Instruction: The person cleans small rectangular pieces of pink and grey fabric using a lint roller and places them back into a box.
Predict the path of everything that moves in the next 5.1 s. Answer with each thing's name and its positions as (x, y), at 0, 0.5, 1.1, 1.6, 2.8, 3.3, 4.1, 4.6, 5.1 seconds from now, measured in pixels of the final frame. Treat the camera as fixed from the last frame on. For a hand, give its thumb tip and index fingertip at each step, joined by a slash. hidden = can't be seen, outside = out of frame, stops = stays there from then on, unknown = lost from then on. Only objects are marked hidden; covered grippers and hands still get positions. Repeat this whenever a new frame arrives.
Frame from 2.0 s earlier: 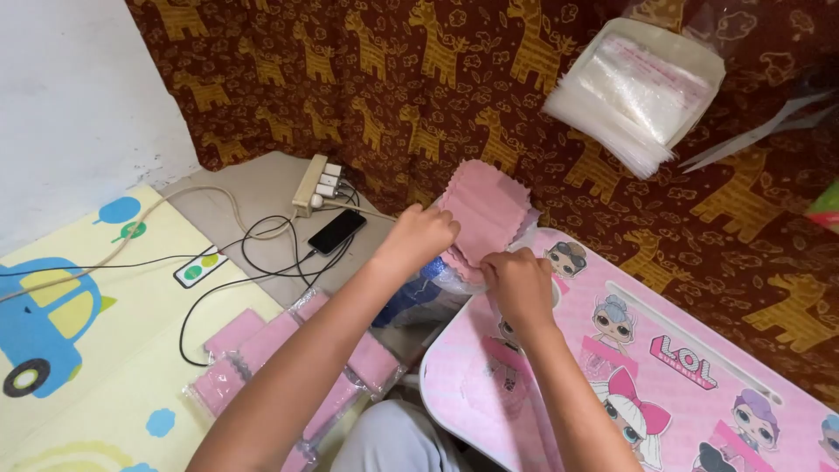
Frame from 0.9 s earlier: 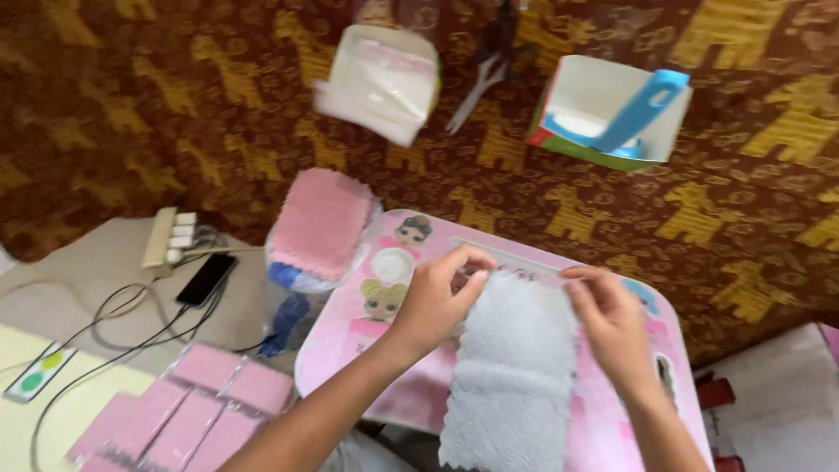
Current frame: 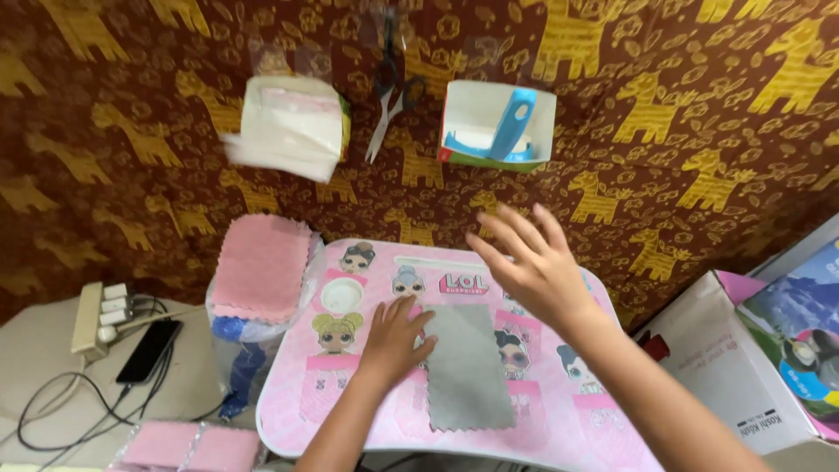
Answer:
blue lint roller: (498, 142) (492, 118) (561, 376) (453, 342) (464, 323) (490, 408) (443, 327) (500, 433) (449, 385)
left hand: (433, 338)/(432, 314) (424, 329)/(423, 310) (420, 327)/(417, 305) (401, 318)/(404, 294) (418, 335)/(417, 311) (417, 332)/(415, 311) (400, 314)/(405, 295) (418, 332)/(416, 313) (412, 328)/(415, 315)
right hand: (496, 255)/(471, 238) (526, 126)/(525, 116) (603, 433)/(588, 409) (476, 369)/(463, 353) (474, 346)/(464, 328) (514, 452)/(498, 434) (459, 353)/(447, 342) (547, 466)/(525, 458) (485, 411)/(466, 403)

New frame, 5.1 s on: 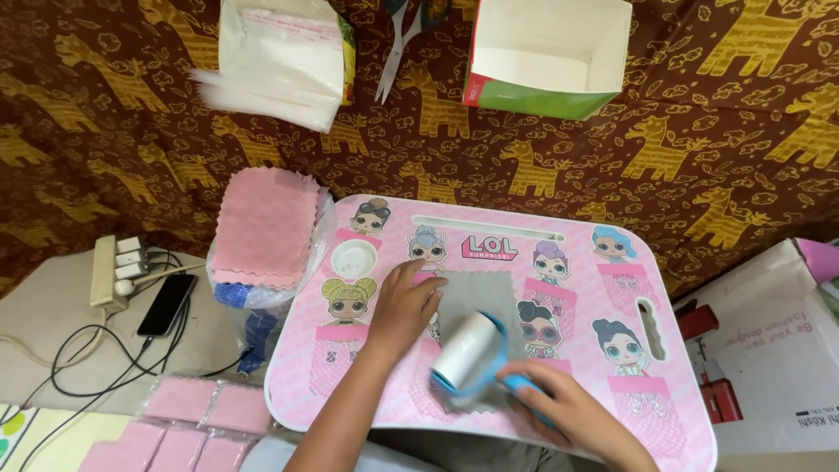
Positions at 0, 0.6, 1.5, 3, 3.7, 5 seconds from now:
blue lint roller: (480, 359) (490, 339) (521, 399) (461, 285) (501, 372) (464, 286)
left hand: (439, 296)/(443, 281) (435, 292)/(439, 274) (440, 297)/(441, 279) (413, 279)/(424, 255) (438, 296)/(439, 280) (411, 280)/(427, 259)
right hand: (519, 390)/(498, 379) (513, 382)/(501, 359) (528, 439)/(521, 408) (483, 313)/(466, 295) (544, 393)/(521, 389) (485, 307)/(470, 298)

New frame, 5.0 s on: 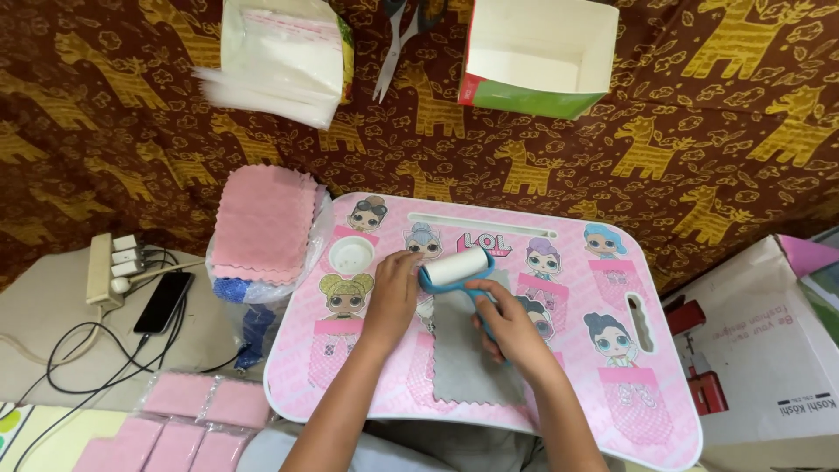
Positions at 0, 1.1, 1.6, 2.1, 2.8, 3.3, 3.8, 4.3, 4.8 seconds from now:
blue lint roller: (461, 279) (487, 278) (531, 420) (461, 279) (535, 405) (454, 343) (513, 399) (451, 286) (522, 414)
left hand: (411, 275)/(426, 255) (434, 292)/(434, 275) (436, 292)/(435, 275) (412, 271)/(422, 257) (434, 292)/(435, 275) (431, 288)/(433, 274) (432, 290)/(432, 273) (406, 275)/(419, 258) (431, 290)/(433, 272)
right hand: (482, 299)/(467, 292) (497, 304)/(487, 291) outside/(545, 458) (479, 300)/(465, 294) (582, 441)/(562, 438) (493, 362)/(478, 366) (547, 447)/(531, 435) (471, 308)/(456, 302) (542, 469)/(536, 449)

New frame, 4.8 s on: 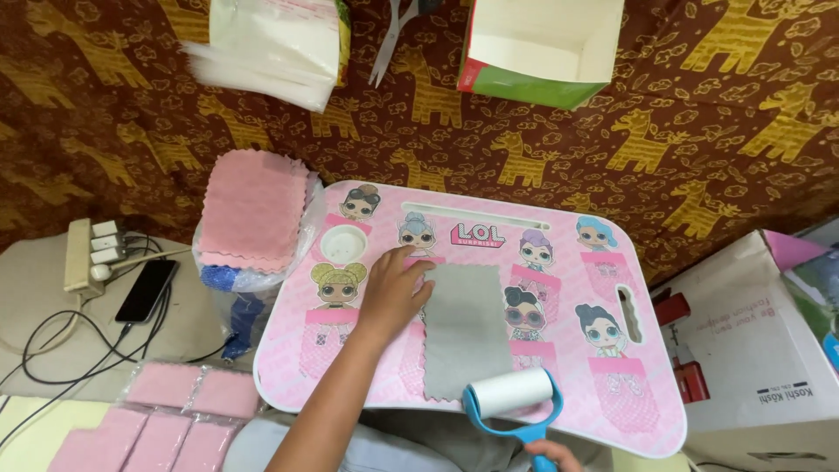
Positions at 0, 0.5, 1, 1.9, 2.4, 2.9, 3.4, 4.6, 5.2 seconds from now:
blue lint roller: (516, 409) (485, 280) (519, 398) (477, 318) (513, 380) (472, 360) (504, 377) (497, 347) (504, 359)
right hand: (535, 463)/(530, 443) (494, 311)/(485, 292) (542, 455)/(533, 436) (501, 353)/(486, 340) (558, 405)/(541, 410) (518, 380)/(504, 385) (535, 422)/(521, 408) (506, 397)/(498, 370) (525, 411)/(512, 390)

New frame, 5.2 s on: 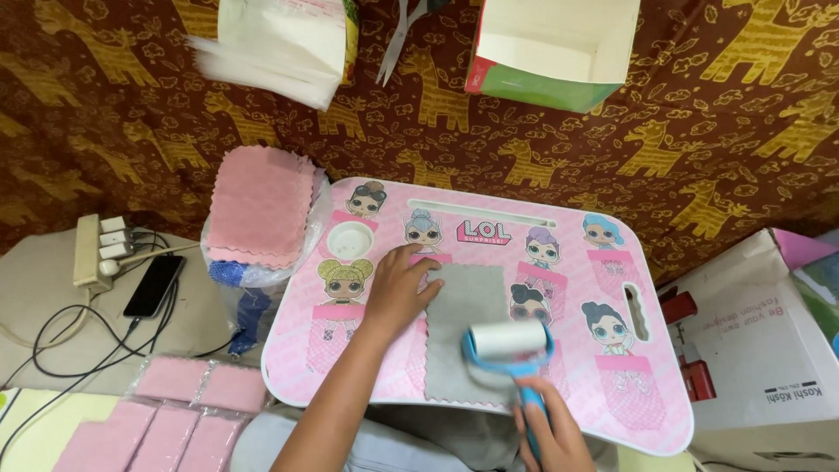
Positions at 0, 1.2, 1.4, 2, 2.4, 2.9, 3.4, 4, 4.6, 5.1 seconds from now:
blue lint roller: (511, 357) (507, 374) (537, 404) (458, 356) (529, 380) (454, 360) (496, 394) (466, 312) (491, 348) (490, 323)
left hand: (439, 284)/(436, 268) (438, 283)/(436, 270) (440, 287)/(437, 271) (436, 284)/(434, 270) (438, 284)/(436, 269) (436, 281)/(435, 269) (435, 282)/(436, 270) (420, 269)/(425, 259) (435, 287)/(433, 277) (434, 285)/(432, 276)
right hand: (532, 409)/(519, 388) (548, 418)/(528, 407) (586, 437)/(566, 436) (507, 369)/(492, 375) (581, 395)/(568, 402) (501, 379)/(484, 383) (523, 439)/(508, 428) (488, 349)/(473, 337) (503, 399)/(494, 373) (505, 372)/(494, 349)

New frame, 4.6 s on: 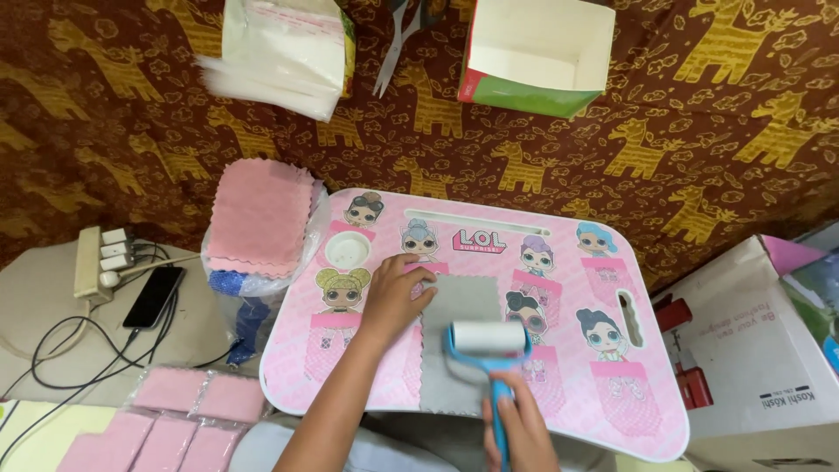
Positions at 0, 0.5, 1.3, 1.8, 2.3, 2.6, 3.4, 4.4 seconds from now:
grey and pink zigzag-edged cloth: (452, 354) (452, 354) (452, 354) (452, 354) (452, 354) (471, 315) (467, 293) (471, 344)
blue lint roller: (490, 353) (489, 328) (686, 102) (546, 64) (542, 70) stops
left hand: (433, 291)/(432, 282) (432, 289)/(431, 281) (451, 312)/(445, 289) (424, 278)/(420, 260) (415, 275)/(415, 267) (416, 273)/(416, 268) (410, 246)/(412, 246) (417, 366)/(416, 364)
right hand: (502, 402)/(493, 377) (503, 374)/(493, 352) (687, 215)/(735, 162) (581, 80)/(541, 61) (497, 271)/(483, 270) (499, 267)/(492, 257) (501, 245)/(497, 240) (514, 381)/(510, 367)

